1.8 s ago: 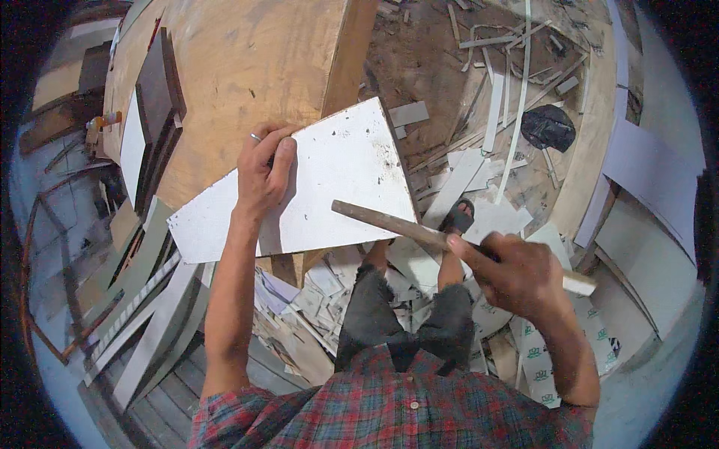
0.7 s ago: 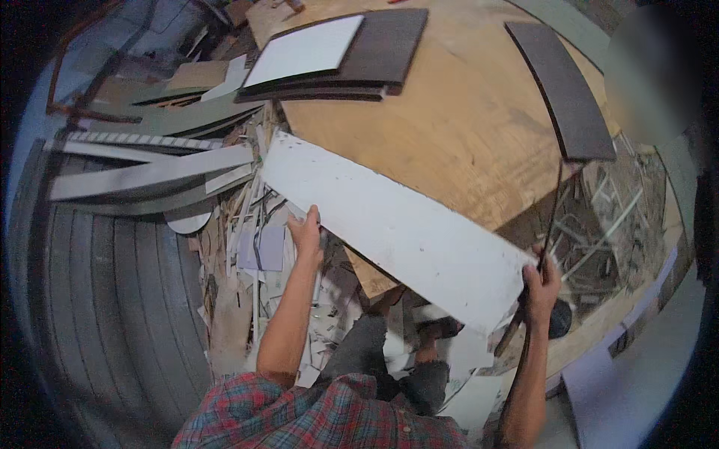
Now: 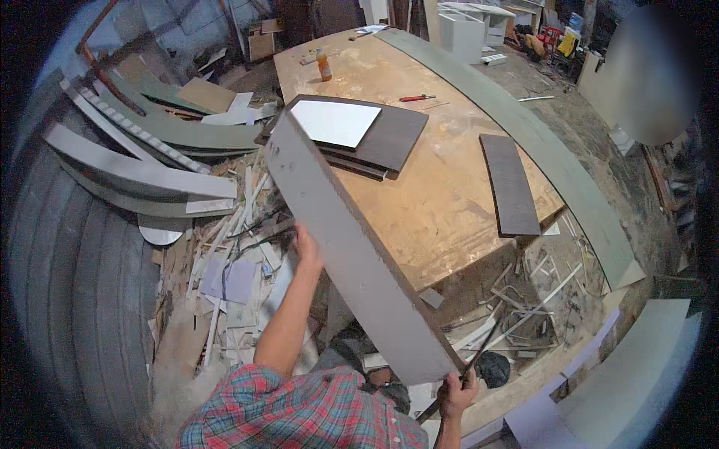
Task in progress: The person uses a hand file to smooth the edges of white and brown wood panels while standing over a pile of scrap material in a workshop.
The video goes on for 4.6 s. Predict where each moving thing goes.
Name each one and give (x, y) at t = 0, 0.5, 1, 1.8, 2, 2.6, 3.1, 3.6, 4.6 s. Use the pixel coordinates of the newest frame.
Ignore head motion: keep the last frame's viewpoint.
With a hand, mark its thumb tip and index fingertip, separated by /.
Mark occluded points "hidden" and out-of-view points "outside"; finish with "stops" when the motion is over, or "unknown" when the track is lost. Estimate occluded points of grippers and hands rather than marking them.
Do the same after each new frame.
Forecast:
long white and brown laminated panel: (351, 253) (425, 211) (413, 285) (408, 271) (416, 273) stops
metal hand file: (469, 368) (446, 354) (425, 330) (423, 343) (425, 347) (476, 297) (488, 294) (499, 291) (482, 300)
left hand: (294, 219)/(308, 219) (406, 167)/(403, 172) (402, 254)/(393, 257) (390, 254)/(388, 242) (403, 257)/(405, 240) stops
right hand: (449, 373)/(455, 363) (444, 348)/(446, 340) (426, 318)/(432, 317) (420, 365)/(423, 339) (422, 368)/(426, 343) (460, 328)/(456, 304) (487, 312)/(493, 286) (493, 303)/(499, 283) (476, 317)/(486, 296)

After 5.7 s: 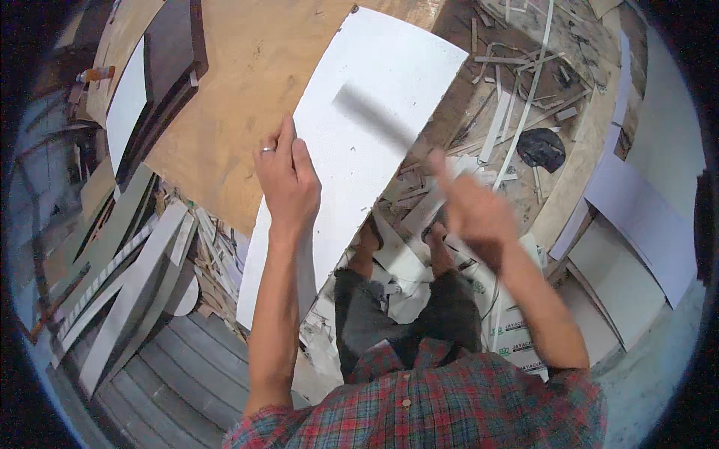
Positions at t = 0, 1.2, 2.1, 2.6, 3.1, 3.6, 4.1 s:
long white and brown laminated panel: (337, 157) (328, 199) (315, 209) (316, 210) (313, 214) stops
metal hand file: (433, 157) (377, 257) (382, 260) (346, 302) (378, 282) (334, 287) (360, 271)
left hand: (299, 145)/(289, 120) (307, 117)/(320, 93) (299, 111)/(311, 89) (306, 112)/(318, 87) (258, 273)/(255, 250) (260, 273)/(260, 251) (260, 271)/(262, 252)
right hand: (453, 191)/(438, 143) (386, 285)/(374, 256) (383, 288)/(378, 258) (359, 314)/(353, 293) (382, 302)/(386, 272) (358, 304)/(337, 281) (367, 299)/(346, 277)

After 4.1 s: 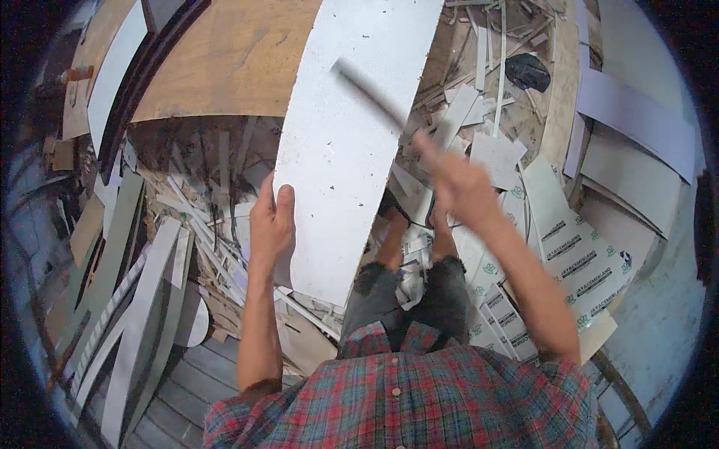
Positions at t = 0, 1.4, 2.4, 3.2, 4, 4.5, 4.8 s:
long white and brown laminated panel: (348, 101) (343, 110) (347, 103) (272, 74) (316, 106) (311, 106) (370, 77)
metal hand file: (421, 140) (401, 202) (389, 280) (456, 185) (396, 153) (381, 160) (412, 172)
left hand: (287, 187)/(284, 171) (285, 184)/(283, 169) (287, 182)/(292, 172) (315, 166)/(358, 154) (326, 210)/(355, 198) (272, 248)/(289, 241) (251, 192)/(265, 192)
right hand: (435, 184)/(408, 146) (413, 228)/(402, 202) (394, 311)/(376, 282) (445, 184)/(452, 146) (365, 138)/(381, 115) (352, 152)/(376, 119) (389, 144)/(419, 118)

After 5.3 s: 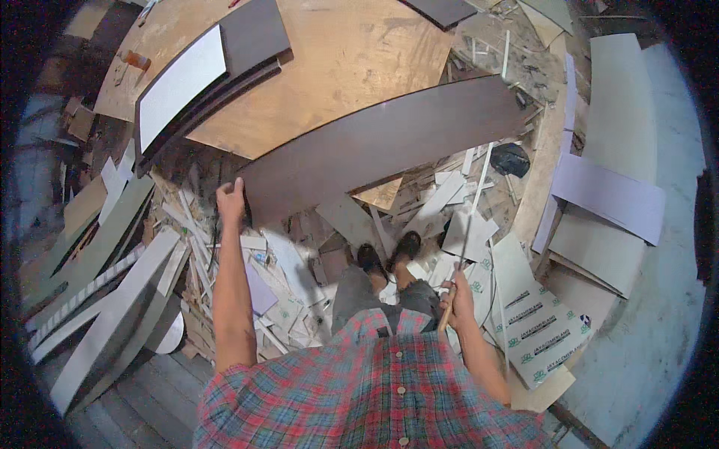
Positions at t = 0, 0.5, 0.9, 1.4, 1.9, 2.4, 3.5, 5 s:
long white and brown laminated panel: (376, 144) (395, 144) (386, 153) (387, 152) (395, 150) (397, 150) (407, 148) (418, 140)
metal hand file: (460, 269) (456, 231) (435, 241) (436, 224) (425, 188) (438, 215) (461, 173) (472, 195)
left hand: (237, 177)/(226, 180) (379, 123)/(367, 106) (361, 128)/(355, 120) (357, 128)/(355, 119) (354, 126)/(353, 118) (349, 126)/(346, 120) (400, 104)/(395, 103) (400, 104)/(407, 96)
right hand: (458, 271)/(452, 268) (456, 255)/(458, 230) (445, 266)/(431, 239) (448, 246)/(432, 220) (438, 214)/(422, 183) (458, 228)/(439, 201) (469, 203)/(462, 171) (484, 219)/(471, 192)

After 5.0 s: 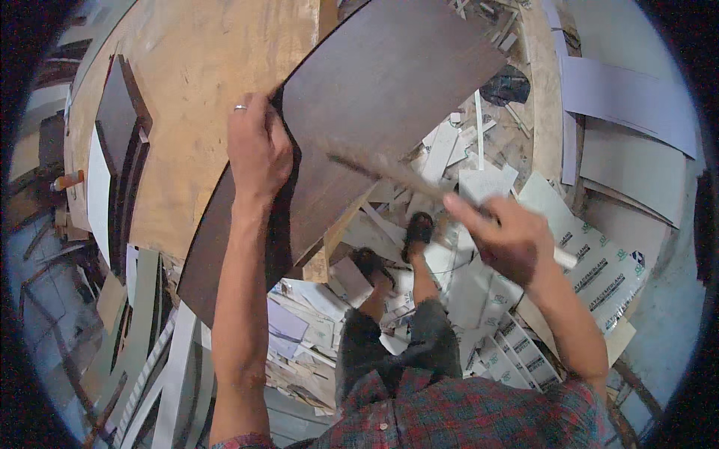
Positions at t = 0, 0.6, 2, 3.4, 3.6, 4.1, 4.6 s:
long white and brown laminated panel: (328, 146) (330, 139) (363, 114) (341, 115) (321, 140) (315, 184) (315, 203)
metal hand file: (449, 201) (454, 120) (539, 198) (489, 224) (507, 219) (393, 283) (375, 294)
left hand: (271, 110)/(276, 90) (272, 106)/(279, 86) (364, 97)/(346, 46) (374, 136)/(373, 69) (293, 164)/(286, 109) (298, 181)/(297, 124) (307, 187)/(307, 134)
right hand: (479, 230)/(444, 201) (480, 157)/(448, 117) (534, 207)/(546, 188) (488, 232)/(492, 211) (504, 216)/(508, 192) (375, 317)/(402, 286) (365, 315)/(384, 287)

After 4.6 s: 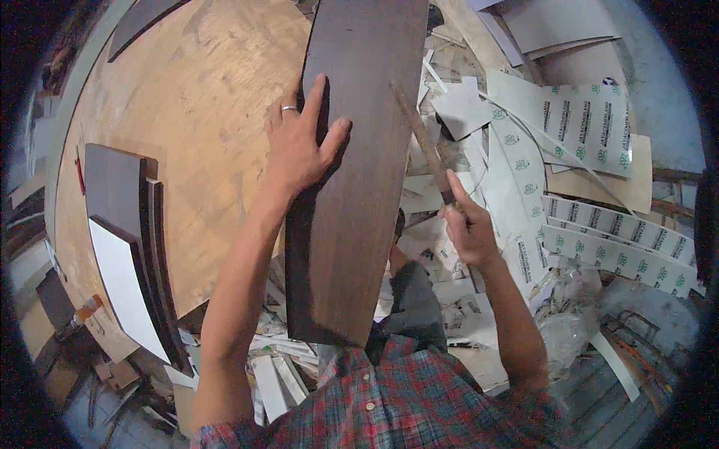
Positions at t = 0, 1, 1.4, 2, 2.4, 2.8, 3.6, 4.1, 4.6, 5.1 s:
long white and brown laminated panel: (354, 129) (350, 138) (350, 142) (347, 144) (344, 144) (344, 142) (337, 148) (342, 140) (345, 157) (341, 159)
metal hand file: (445, 185) (449, 140) (401, 154) (398, 177) (435, 183) (423, 206) (431, 233) (392, 256) (396, 266) (415, 283)
left hand: (340, 121)/(320, 77) (310, 113)/(295, 77) (303, 111)/(282, 74) (294, 111)/(282, 72) (290, 114)/(301, 79) (293, 108)/(304, 74) (290, 106)/(300, 76) (296, 98)/(304, 66) (359, 91)/(363, 53) (354, 87)/(358, 49)
right hand: (449, 210)/(448, 174) (452, 173)/(443, 136) (436, 174)/(418, 139) (424, 200)/(407, 161) (441, 219)/(437, 178) (429, 237)/(427, 201) (429, 257)/(433, 222) (403, 281)/(402, 249) (404, 292)/(402, 261) (405, 304)/(407, 275)

